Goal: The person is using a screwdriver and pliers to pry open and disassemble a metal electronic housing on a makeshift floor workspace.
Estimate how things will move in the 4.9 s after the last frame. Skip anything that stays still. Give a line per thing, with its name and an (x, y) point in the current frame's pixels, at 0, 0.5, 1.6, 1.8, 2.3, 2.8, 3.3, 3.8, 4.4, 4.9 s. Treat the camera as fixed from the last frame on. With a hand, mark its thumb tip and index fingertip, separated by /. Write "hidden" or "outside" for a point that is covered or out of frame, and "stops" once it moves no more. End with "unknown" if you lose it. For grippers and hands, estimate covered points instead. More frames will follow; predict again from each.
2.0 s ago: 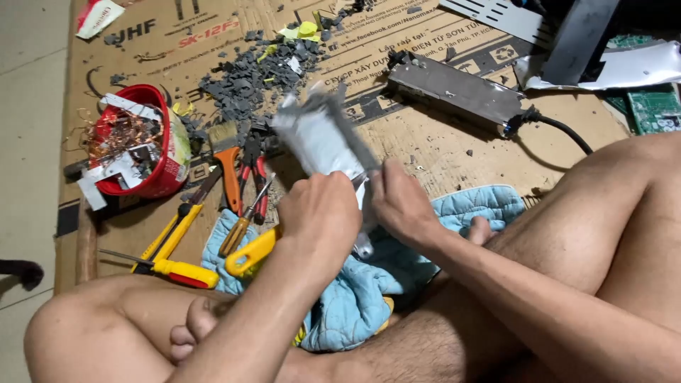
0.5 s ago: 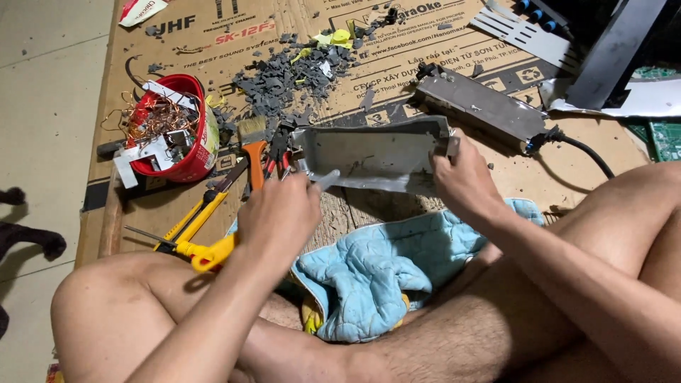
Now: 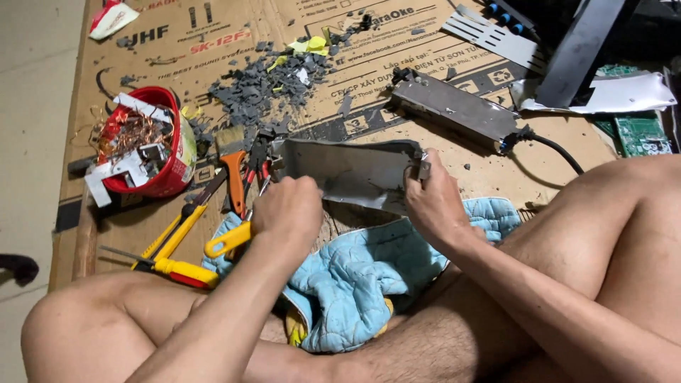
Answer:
open metal housing shell: (349, 172) (344, 174) (340, 178) (341, 177) (342, 176) (344, 175) (342, 175) (364, 149) (367, 160) (373, 168)
yellow-handled knife: (240, 235) (258, 257) (216, 232) (219, 222) (239, 232) (260, 252) (289, 273) (228, 263) (206, 281) (206, 281)
orange-handled paintbrush: (233, 166) (233, 166) (233, 166) (233, 166) (233, 166) (233, 166) (233, 166) (233, 166) (257, 149) (273, 150)
left hand: (316, 203)/(310, 210) (341, 216)/(336, 226) (303, 215)/(304, 217) (307, 211)/(307, 216) (331, 209)/(325, 216) (340, 218)/(337, 229) (378, 214)/(370, 219) (276, 218)/(281, 227) (270, 162)/(256, 151) (282, 148)/(285, 145)
right hand: (413, 173)/(407, 172) (413, 175)/(408, 176) (410, 178)/(407, 177) (410, 176)/(405, 178) (412, 174)/(406, 175) (413, 172)/(407, 174) (409, 173)/(407, 174) (432, 157)/(429, 154) (417, 153)/(425, 156) (430, 150)/(432, 163)

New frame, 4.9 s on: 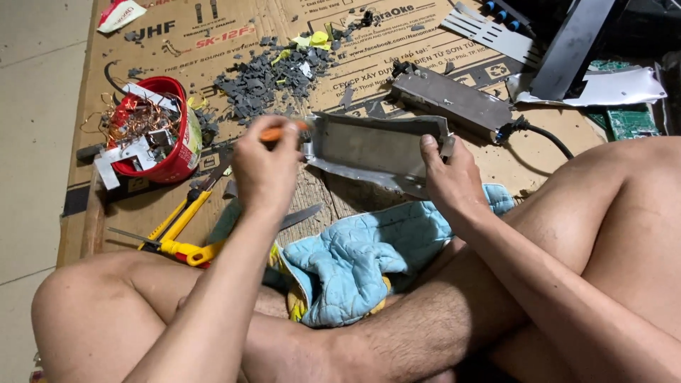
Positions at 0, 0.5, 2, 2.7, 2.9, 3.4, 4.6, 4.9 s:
open metal housing shell: (375, 151) (379, 146) (365, 149) (358, 154) (371, 141) (369, 151) (367, 151) (363, 152)
yellow-handled knife: (226, 246) (226, 246) (226, 246) (226, 246) (226, 246) (216, 255) (285, 217) (260, 228)
orange-handled paintbrush: (279, 132) (344, 162) (335, 168) (302, 172) (242, 147) (256, 169) stops
left hand: (288, 129)/(291, 127) (333, 149)/(333, 153) (349, 167)/(342, 161) (324, 197)/(324, 194) (262, 181)/(253, 159) (287, 236)/(290, 229) (368, 199)/(357, 211) (340, 199)/(335, 210)
right hand: (430, 132)/(432, 147) (433, 131)/(436, 145) (418, 140)/(421, 145) (415, 140)/(421, 146) (435, 134)/(434, 140) (426, 147)/(424, 149) (423, 157)/(420, 157) (418, 158)/(416, 159)

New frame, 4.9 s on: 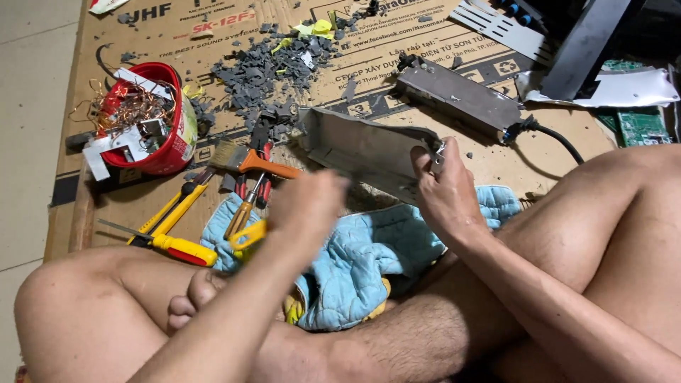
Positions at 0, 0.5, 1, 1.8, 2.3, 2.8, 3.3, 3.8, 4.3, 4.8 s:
open metal housing shell: (367, 150) (365, 152) (375, 151) (366, 159) (355, 161) (351, 160) (349, 166) (354, 162) (344, 163) (349, 165)
yellow-handled knife: (257, 231) (249, 249) (319, 301) (271, 275) (270, 248) (273, 257) (259, 252) (266, 250) (272, 246) (283, 269)
left hand: (341, 198)/(336, 209) (330, 194)/(324, 208) (402, 224)/(394, 233) (350, 207)/(346, 213) (363, 223)/(356, 226) (358, 224)/(362, 227) (346, 221)/(340, 223) (366, 218)/(353, 224) (345, 204)/(345, 215) (359, 213)/(360, 223)
right hand: (425, 158)/(423, 159) (428, 157)/(424, 157) (435, 151)/(434, 159) (419, 155)/(421, 163) (415, 156)/(412, 159) (413, 161)/(413, 163) (413, 160)/(415, 163) (405, 160)/(416, 163) (408, 167)/(417, 173) (406, 162)/(414, 171)

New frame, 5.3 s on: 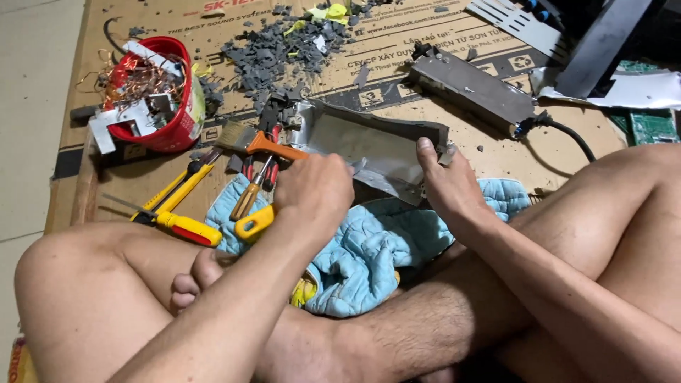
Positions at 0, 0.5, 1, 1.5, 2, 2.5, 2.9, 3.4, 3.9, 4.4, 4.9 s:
yellow-handled knife: (264, 217) (266, 206) (262, 215) (260, 221) (256, 204) (260, 223) (259, 222) (258, 220) (264, 219) (263, 224) (266, 216)
left hand: (349, 180)/(338, 192) (334, 185)/(331, 192) (353, 181)/(337, 188) (349, 187)/(334, 201) (321, 174)/(319, 188) (340, 181)/(330, 195) (342, 176)/(328, 192) (344, 176)/(327, 191) (351, 188)/(335, 200) (336, 184)/(330, 200) (336, 202)/(337, 207)
right hand: (422, 134)/(447, 149) (425, 135)/(433, 152) (420, 135)/(428, 153) (422, 136)/(439, 150) (424, 136)/(441, 160) (423, 134)/(442, 155) (421, 134)/(442, 158) (427, 137)/(441, 162) (421, 131)/(443, 153) (413, 138)/(447, 150) (411, 148)/(443, 148)

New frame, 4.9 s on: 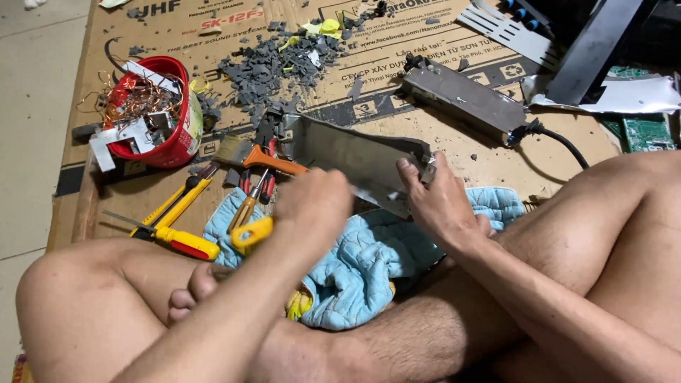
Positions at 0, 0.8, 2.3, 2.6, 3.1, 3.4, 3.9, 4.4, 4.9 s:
yellow-handled knife: (262, 229) (270, 227) (287, 244) (285, 238) (277, 227) (308, 246) (268, 223) (284, 241) (272, 233)
left hand: (331, 214)/(333, 219) (356, 202)/(347, 209) (354, 216)/(361, 217) (361, 220)/(366, 219) (356, 217)/(353, 222) (385, 217)/(383, 220) (344, 200)/(336, 210) (367, 211)/(360, 222) (363, 198)/(346, 212)
right hand: (404, 160)/(436, 159) (405, 150)/(437, 155) (400, 157)/(436, 163) (398, 157)/(434, 161) (398, 158)/(435, 163) (399, 155)/(428, 169) (410, 154)/(440, 164) (401, 155)/(429, 162) (410, 142)/(436, 158)

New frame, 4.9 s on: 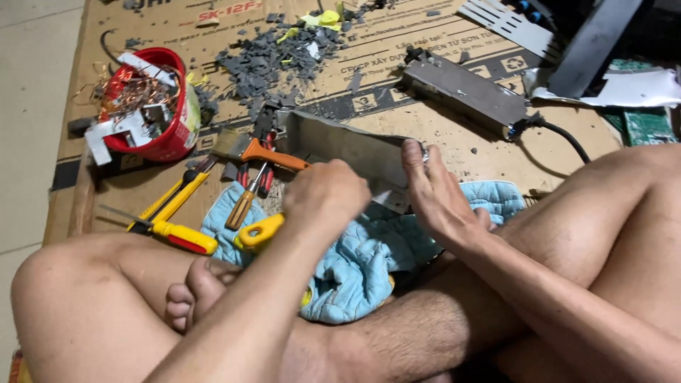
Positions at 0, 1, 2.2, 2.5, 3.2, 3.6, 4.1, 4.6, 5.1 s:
open metal housing shell: (347, 154) (349, 155) (342, 156) (342, 154) (367, 151) (392, 125) (396, 139) (399, 143) (389, 147)
yellow-handled knife: (270, 227) (268, 236) (276, 241) (260, 224) (242, 245) (283, 198) stops
orange-handled paintbrush: (256, 152) (256, 152) (256, 152) (256, 152) (256, 152) (259, 154) (383, 111) (370, 122) (326, 133)
left hand: (361, 191)/(345, 205) (353, 196)/(338, 211) (351, 207)/(351, 217) (341, 200)/(335, 209) (347, 200)/(330, 214) (276, 172)/(287, 165) (410, 123)/(410, 141) (393, 125)/(390, 137) (352, 143)/(344, 147)
right hand: (409, 133)/(436, 150) (410, 134)/(438, 151) (401, 138)/(433, 154) (401, 136)/(432, 152) (436, 133)/(433, 152) (451, 93)/(466, 128) (448, 116)/(451, 144) (452, 116)/(449, 150) (456, 117)/(452, 150)

